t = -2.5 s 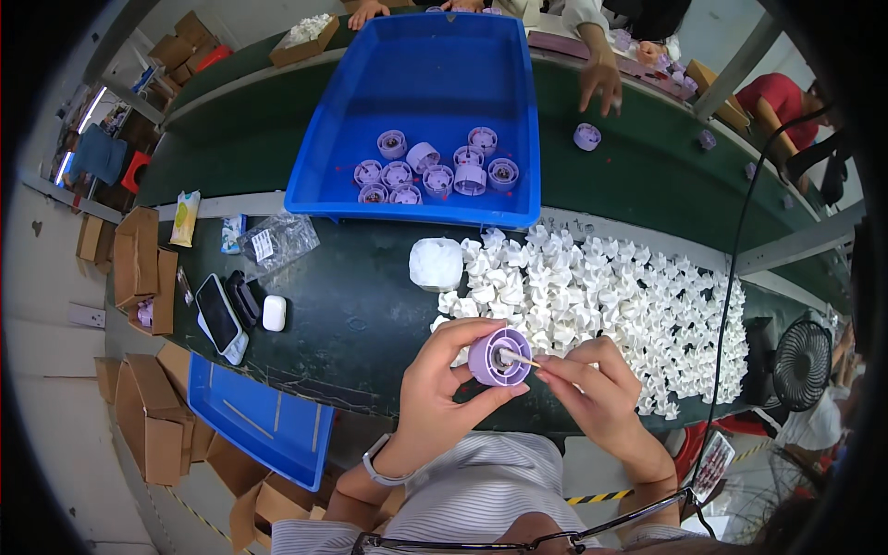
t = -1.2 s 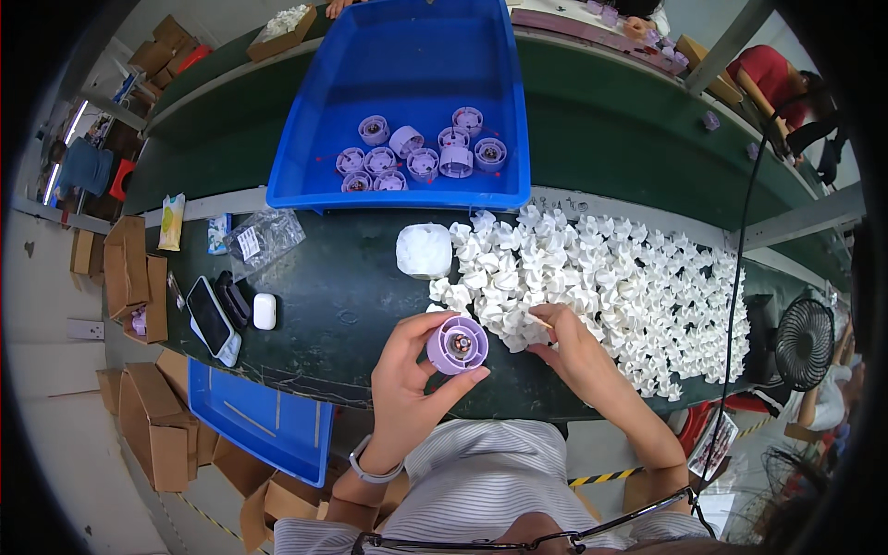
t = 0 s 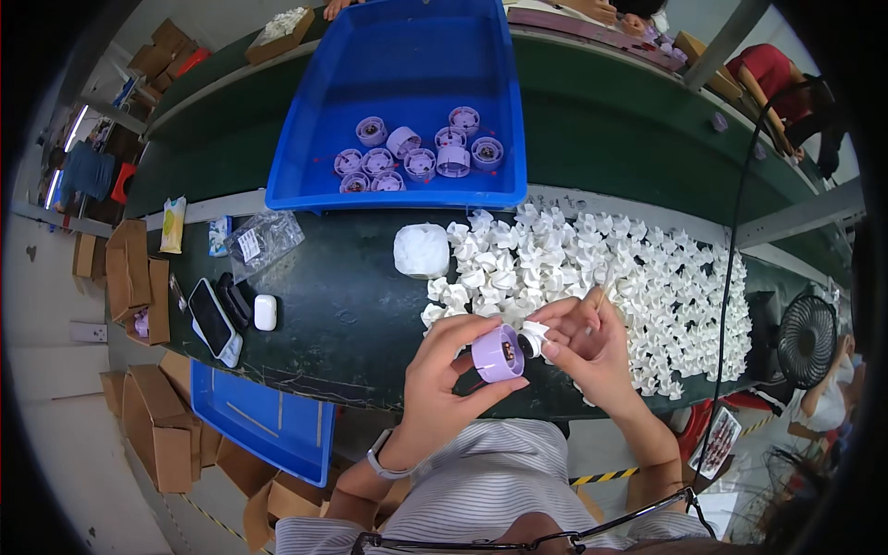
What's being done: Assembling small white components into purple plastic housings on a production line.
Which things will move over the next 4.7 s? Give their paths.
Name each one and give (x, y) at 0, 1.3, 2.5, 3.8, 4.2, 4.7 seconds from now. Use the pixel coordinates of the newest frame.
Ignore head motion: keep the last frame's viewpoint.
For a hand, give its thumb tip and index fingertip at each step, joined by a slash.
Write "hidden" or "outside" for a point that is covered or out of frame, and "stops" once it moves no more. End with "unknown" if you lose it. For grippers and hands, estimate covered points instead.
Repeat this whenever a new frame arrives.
wooden grease swab: (605, 284) (639, 229) (579, 294) (538, 344) (581, 273) (522, 305)
purple plastic housing: (498, 354) (559, 123) (585, 107) stops
purple plastic housing: (452, 161) hidden (481, 138) (496, 350) (460, 346) (461, 350)
left hand: (516, 384)/(494, 320) (558, 156)/(545, 105) (486, 152)/(455, 110) (519, 389)/(501, 315) (483, 376)/(461, 310) (487, 382)/(464, 310)
right hand: (544, 345)/(583, 323) (625, 274)/(659, 275) (589, 301)/(567, 321) (556, 345)/(555, 344) (562, 295)/(570, 298) (520, 335)/(525, 303)

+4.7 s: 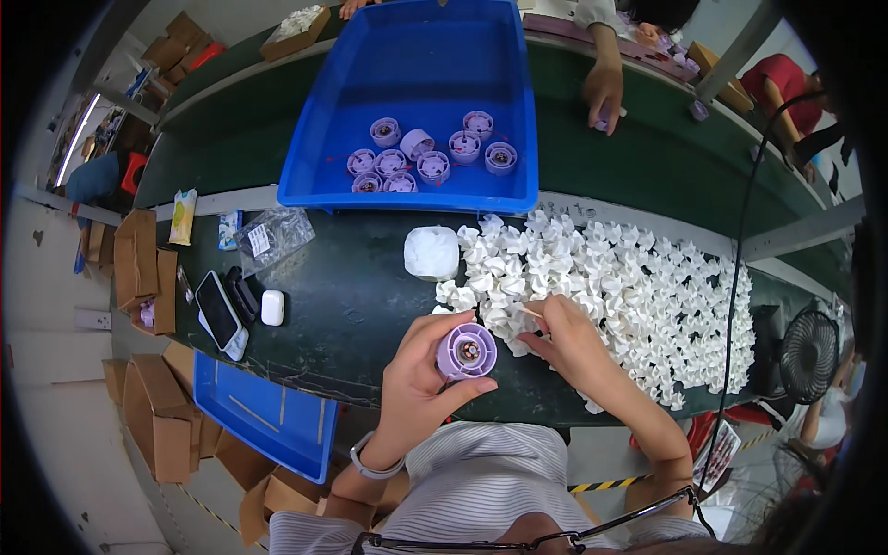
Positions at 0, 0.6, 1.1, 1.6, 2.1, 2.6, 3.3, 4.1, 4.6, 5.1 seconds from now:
wooden grease swab: (529, 311) (586, 286) (605, 289) (643, 274) (631, 288) (603, 286) (566, 304) (521, 339) (583, 302) (499, 310)
purple plastic housing: (468, 352) (489, 349) (505, 353) (535, 301) (570, 204) (591, 128) stops
purple plastic housing: (501, 158) (501, 158) (501, 158) (501, 158) (496, 160) (492, 161) (432, 68) (494, 338) (473, 342) (442, 339)
small white fan rotor: (524, 325) (533, 334) (536, 346) hidden hidden hidden hidden hidden hidden hidden
left hand: (491, 385)/(472, 314) (515, 383)/(489, 319) (533, 385)/(508, 324) (550, 329)/(536, 267) (546, 134)/(551, 107) (483, 178)/(500, 143) (464, 97)/(436, 58) (499, 369)/(490, 302) (482, 372)/(459, 306) (460, 367)/(429, 310)
right hand: (526, 340)/(532, 309) (545, 342)/(582, 324) (545, 361)/(587, 337) (569, 326)/(610, 315) (586, 313)/(613, 318) (609, 298)/(599, 325) (583, 305)/(568, 334) (543, 353)/(544, 343) (571, 327)/(572, 335) (504, 336)/(510, 312)

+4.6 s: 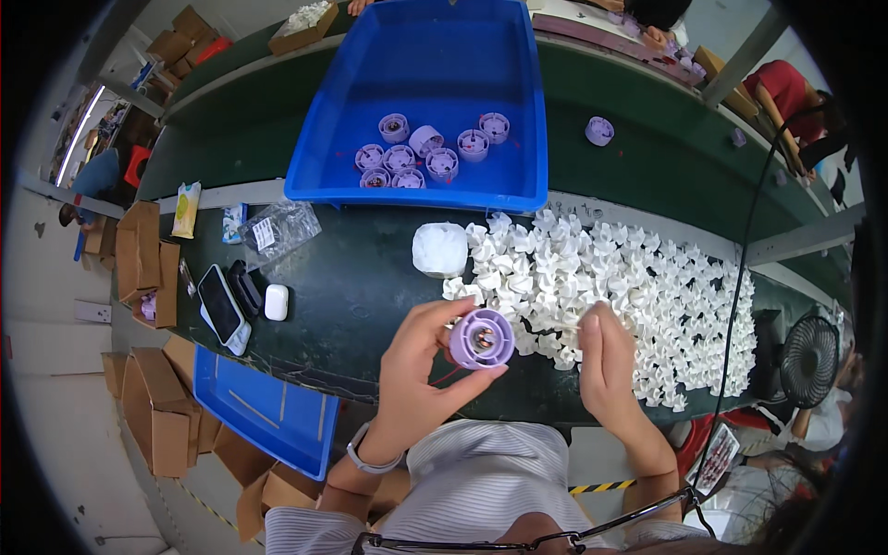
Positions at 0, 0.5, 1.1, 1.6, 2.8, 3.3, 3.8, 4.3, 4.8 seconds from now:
wooden grease swab: (591, 302) (506, 309) (581, 284) (597, 284) (626, 274) (566, 272) (453, 248) (456, 251) (506, 310)
purple plastic housing: (481, 340) (450, 336) (481, 338) (494, 345) hidden (575, 117) stops
purple plastic housing: (493, 128) (493, 128) (493, 128) (493, 128) (493, 128) (492, 111) (491, 96) (336, 62) (420, 324)
small white fan rotor: hidden (504, 321) (527, 326) (531, 337) hidden hidden hidden hidden hidden
left hand: (490, 371)/(469, 304) (468, 366)/(438, 307) (503, 368)/(488, 307) (514, 378)/(506, 314) (567, 123)/(577, 111) (504, 141)/(501, 104) (509, 110)/(490, 86) (354, 59)/(353, 55) (449, 350)/(400, 289)
right hand: (579, 327)/(580, 335) (510, 335)/(518, 311) (540, 334)/(575, 316) (541, 350)/(582, 326) (587, 298)/(606, 307) (577, 280)/(568, 289) (492, 264)/(481, 250) (477, 256)/(474, 251) (526, 314)/(518, 303)

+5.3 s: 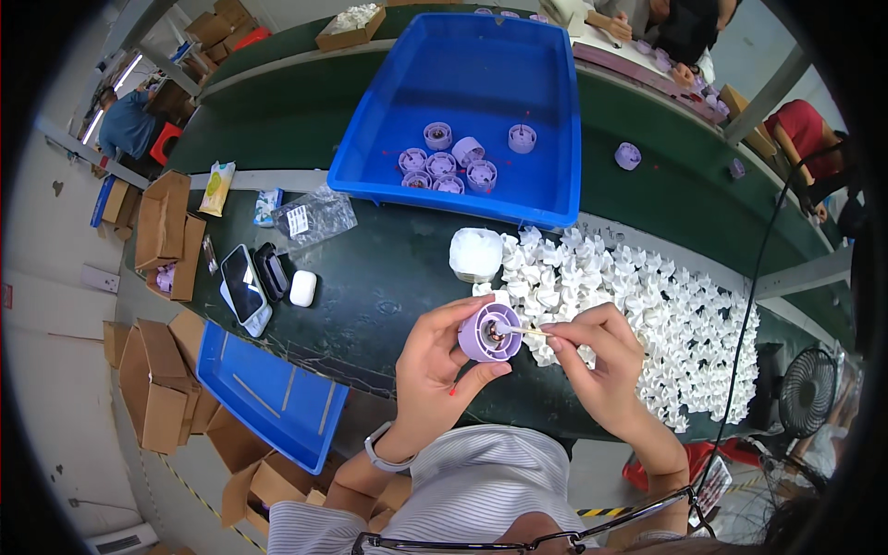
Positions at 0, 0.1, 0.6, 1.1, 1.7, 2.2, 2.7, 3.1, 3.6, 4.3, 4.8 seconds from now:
wooden grease swab: (527, 330) (526, 334) (610, 269) (581, 265) (627, 292) (633, 292) (643, 291) (642, 290) (633, 323) (684, 254) (656, 286)
purple plastic housing: (490, 333) (492, 335) (473, 334) (472, 328) (528, 332) (533, 338) (534, 350) (542, 344) (545, 350) (662, 147) (639, 138)
purple plastic housing: (522, 137) (522, 137) (522, 137) (522, 137) (522, 137) (522, 137) (522, 137) (522, 137) (522, 137) (522, 137) (557, 127)
small white fan rotor: hidden hidden hidden (554, 290) (551, 325) (560, 328) (574, 343) (572, 339) (567, 352) hidden hidden
left hand: (503, 369)/(479, 304) (504, 371)/(479, 305) (489, 372)/(457, 309) (487, 365)/(454, 304) (538, 373)/(514, 312) (541, 382)/(514, 314) (539, 395)/(515, 322) (549, 391)/(531, 323) (544, 400)/(534, 331) (634, 179)/(630, 150) (572, 132)/(572, 105)
right hand: (554, 340)/(551, 325) (551, 345)/(548, 330) (588, 290)/(591, 298) (558, 306)/(580, 291) (554, 344)/(604, 321) (562, 350)/(613, 319) (579, 361)/(626, 322) (573, 359)/(619, 324) (562, 375)/(617, 340) (640, 276)/(663, 283) (633, 301)/(644, 311)

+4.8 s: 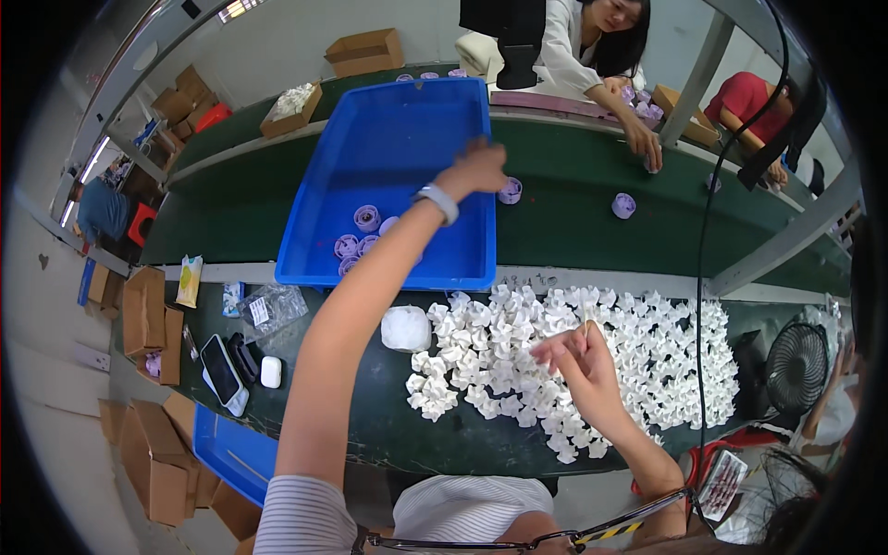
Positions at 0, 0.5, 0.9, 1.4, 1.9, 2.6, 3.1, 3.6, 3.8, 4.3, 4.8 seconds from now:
wooden grease swab: (584, 325) (536, 338) (515, 370) (484, 391) (478, 404) (483, 341) (528, 339) (533, 350) (521, 366) (540, 365) (567, 364)
purple plastic housing: (452, 201) (461, 195) (415, 360) (446, 391) (443, 393) (410, 389) (423, 391) (433, 399) (442, 403) (481, 397) (500, 401)
small white fan rotor: hidden hidden hidden hidden hidden (471, 370) (472, 386) (477, 394) (479, 402) (503, 399) (520, 401)
left hand: (500, 185)/(497, 158) (470, 203)/(454, 178) (432, 379)/(401, 327) (469, 426)/(428, 376) (467, 427)/(427, 378) (430, 413)/(396, 374) (459, 423)/(432, 375) (472, 429)/(447, 382) (472, 433)/(454, 388) (493, 424)/(483, 388) (510, 435)/(494, 387)
right hand: (562, 344)/(575, 351) (542, 345)/(523, 365) (526, 377)/(516, 377) (505, 398)/(502, 387) (499, 410)/(496, 401) (474, 379)/(489, 350) (479, 395)/(516, 368) (479, 410)/(528, 379) (481, 420)/(520, 387) (506, 418)/(551, 385) (521, 420)/(569, 387)

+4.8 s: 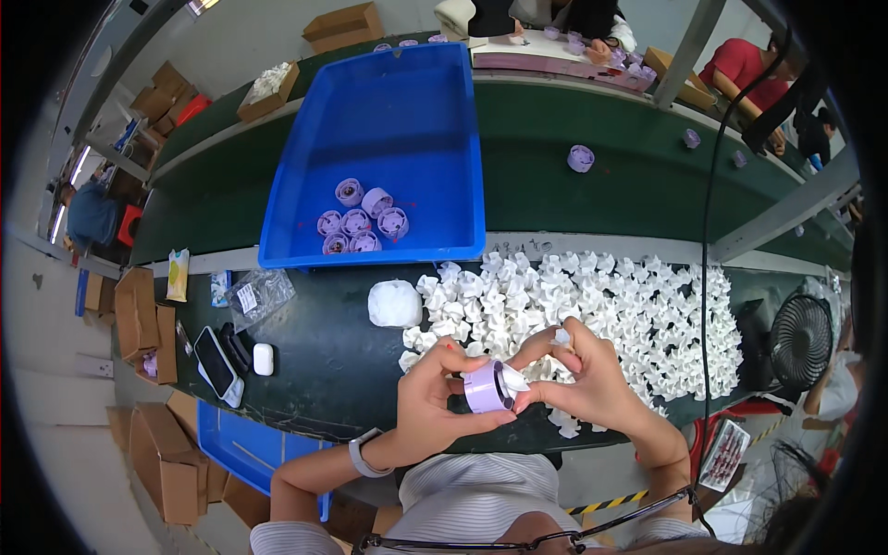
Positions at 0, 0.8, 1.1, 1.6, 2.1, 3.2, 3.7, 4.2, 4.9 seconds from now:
wooden grease swab: (562, 339) (592, 256) (581, 289) (535, 313) (519, 336) (463, 389) (545, 295) (497, 327) (526, 321)
purple plastic housing: (487, 387) (524, 179) (508, 179) (483, 180) stops
purple plastic housing: (393, 222) (393, 222) (393, 222) (396, 226) (395, 173) (423, 396) (406, 393) (397, 393) (427, 395)
small white fan rotor: hidden hidden hidden hidden hidden hidden hidden (496, 341) (474, 373)
left hand: (505, 416)/(484, 366) (535, 197)/(546, 172) (500, 158)/(509, 148) (407, 245)/(398, 205) (417, 180)/(404, 165) (457, 421)/(424, 366) (440, 418)/(404, 365) (428, 414)/(391, 366) (460, 420)/(422, 368)
right hand: (516, 401)/(566, 363) (546, 299)/(578, 295) (544, 323)/(569, 321) (542, 325)/(533, 354) (529, 337)/(513, 351) (489, 398)/(486, 389) (524, 316)/(535, 322) (502, 355)/(510, 332) (485, 378)/(524, 352)

